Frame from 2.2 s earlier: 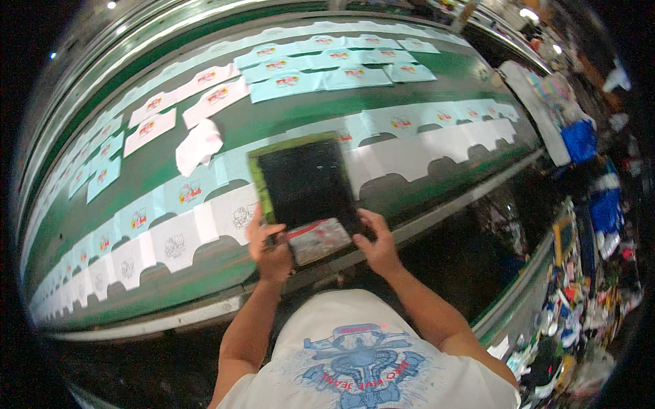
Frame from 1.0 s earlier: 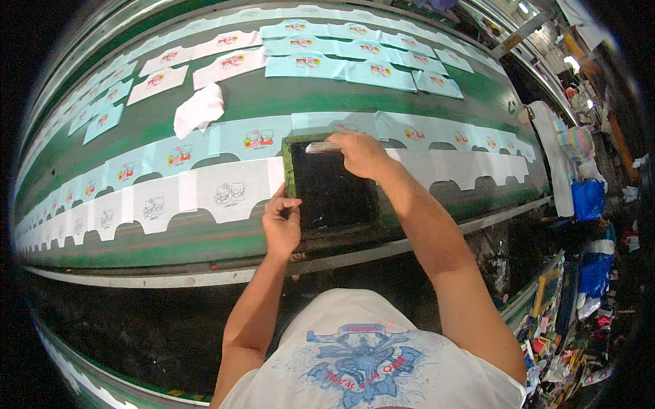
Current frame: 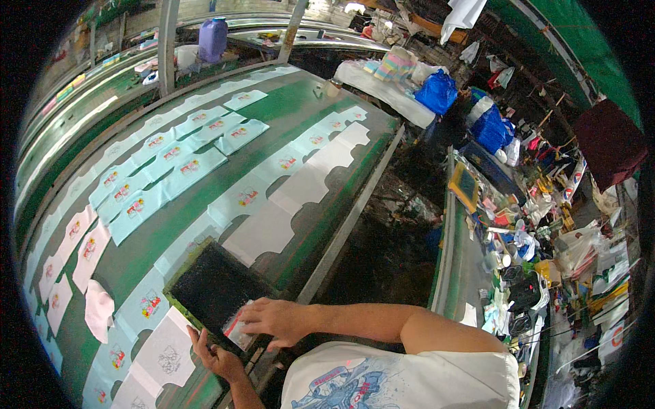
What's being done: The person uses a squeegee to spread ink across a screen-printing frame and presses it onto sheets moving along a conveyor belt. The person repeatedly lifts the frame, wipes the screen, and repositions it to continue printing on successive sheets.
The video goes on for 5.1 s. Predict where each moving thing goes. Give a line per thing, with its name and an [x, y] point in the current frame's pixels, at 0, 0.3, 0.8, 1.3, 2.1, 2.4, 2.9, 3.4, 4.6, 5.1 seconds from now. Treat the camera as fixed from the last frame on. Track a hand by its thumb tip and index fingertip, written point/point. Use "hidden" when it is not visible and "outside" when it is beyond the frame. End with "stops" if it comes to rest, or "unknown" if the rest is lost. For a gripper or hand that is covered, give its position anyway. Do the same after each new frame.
green-edged screen-printing frame: [220, 297] [220, 297] [220, 297] [220, 297] [220, 297] [220, 297] [221, 299] [252, 255] [280, 228] [278, 226]
metal squeegee with red stripe: [242, 325] [247, 325] [247, 325] [247, 325] [247, 325] [247, 327] [246, 326] [274, 284] [250, 210] [297, 253]
left hand: [212, 346]/[204, 330] [199, 346]/[173, 333] [96, 385]/[76, 285] unknown
right hand: [272, 349]/[240, 328] [293, 281]/[299, 202] [366, 225]/[418, 151] [390, 226]/[438, 170] [323, 245]/[329, 198] [267, 328]/[244, 311] [270, 326]/[254, 324] [299, 284]/[285, 283] [263, 204]/[249, 206] [314, 250]/[298, 251]

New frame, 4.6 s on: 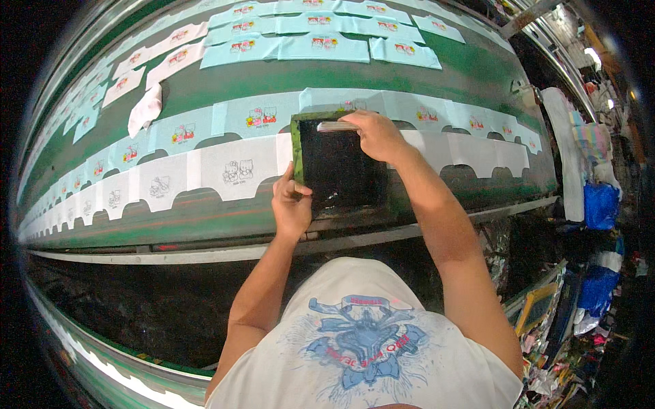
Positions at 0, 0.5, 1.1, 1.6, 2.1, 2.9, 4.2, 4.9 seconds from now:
green-edged screen-printing frame: [341, 171] [340, 167] [424, 162] [438, 168] [438, 160] [432, 162] [471, 161] [500, 168]
metal squeegee with red stripe: [339, 126] [336, 209] [413, 203] [434, 203] [417, 176] [415, 198] [441, 203] [491, 195]
left hand: [306, 197]/[306, 193] [306, 193]/[305, 176] [370, 188]/[377, 181] [384, 188]/[385, 184] [380, 179]/[380, 174] [369, 180]/[372, 180] [408, 187]/[416, 178] [455, 184]/[459, 180]
right hand: [358, 131]/[342, 121] [358, 220]/[341, 207] [425, 212]/[422, 201] [437, 211]/[435, 200] [426, 181]/[420, 175] [418, 213]/[414, 199] [462, 203]/[462, 188] [488, 212]/[489, 194]

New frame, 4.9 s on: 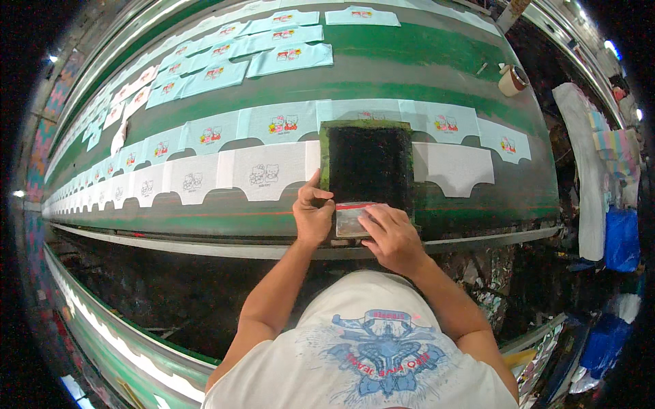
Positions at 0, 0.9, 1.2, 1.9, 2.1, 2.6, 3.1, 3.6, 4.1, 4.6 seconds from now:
green-edged screen-printing frame: [366, 179] [366, 178] [368, 173] [451, 175] [448, 176] [451, 178] [450, 175] [438, 167] [520, 159] [566, 171]
metal squeegee with red stripe: [358, 220] [359, 180] [359, 216] [457, 214] [459, 214] [453, 155] [453, 201] [431, 209] [511, 194] [556, 195]
left hand: [330, 202]/[329, 196] [331, 206]/[331, 204] [329, 202]/[327, 201] [420, 198]/[422, 200] [417, 200]/[418, 199] [417, 194]/[420, 189] [417, 197]/[422, 192] [407, 196]/[407, 183] [500, 182]/[500, 173] [549, 179]/[552, 174]
right hand: [366, 244]/[363, 219] [381, 191]/[359, 177] [377, 231]/[361, 216] [474, 228]/[470, 218] [471, 226]/[467, 214] [468, 159]/[459, 151] [468, 210]/[457, 197] [497, 227]/[512, 202] [599, 270]/[610, 267] [608, 302]/[617, 302]

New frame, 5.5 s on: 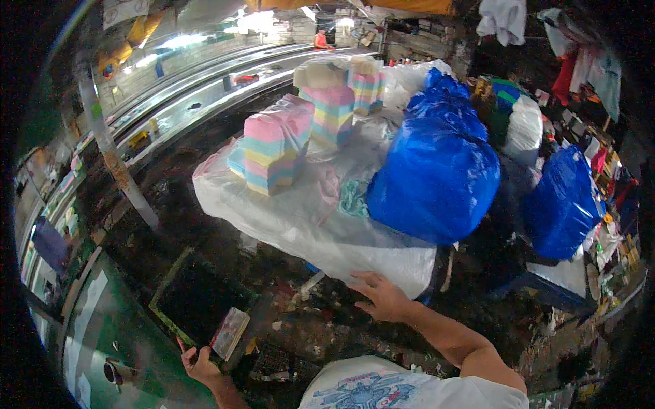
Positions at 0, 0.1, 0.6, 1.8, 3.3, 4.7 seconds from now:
green-edged screen-printing frame: [201, 307] [198, 306] [181, 298] [151, 179] [226, 119] [293, 74]
metal squeegee with red stripe: [229, 333] [228, 332] [214, 315] [157, 199] [217, 131] [288, 81]
left hand: [203, 349]/[194, 350] [203, 348]/[194, 349] [196, 337]/[186, 342] [138, 201]/[130, 200] [212, 124]/[214, 126] [285, 76]/[284, 79]
right hand: [359, 304]/[349, 282] [356, 286]/[347, 265] [300, 261]/[286, 250] [197, 161]/[197, 157] [230, 129]/[235, 131] [320, 74]/[322, 75]

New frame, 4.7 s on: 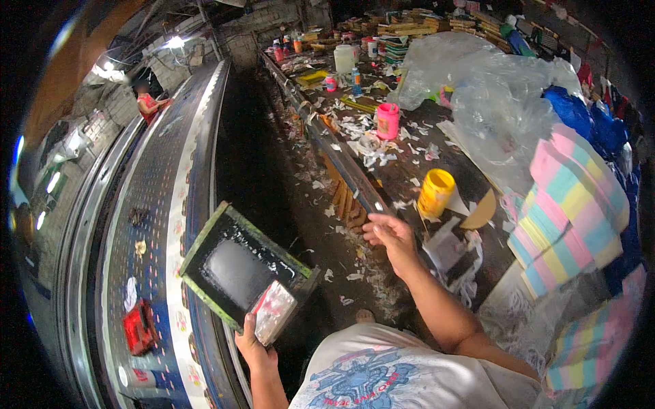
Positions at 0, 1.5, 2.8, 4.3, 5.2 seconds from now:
green-edged screen-printing frame: [246, 271] [243, 130] [218, 146] [204, 156] [189, 165]
metal squeegee with red stripe: [273, 312] [251, 148] [239, 163] [224, 163] [218, 165]
left hand: [249, 315]/[247, 310] [235, 142]/[240, 150] [206, 174]/[217, 175] [195, 181]/[205, 183] [188, 188]/[195, 187]
right hand: [375, 225]/[369, 216] [368, 103]/[364, 96] [253, 142]/[248, 146] [227, 142]/[226, 147] [216, 149]/[216, 151]

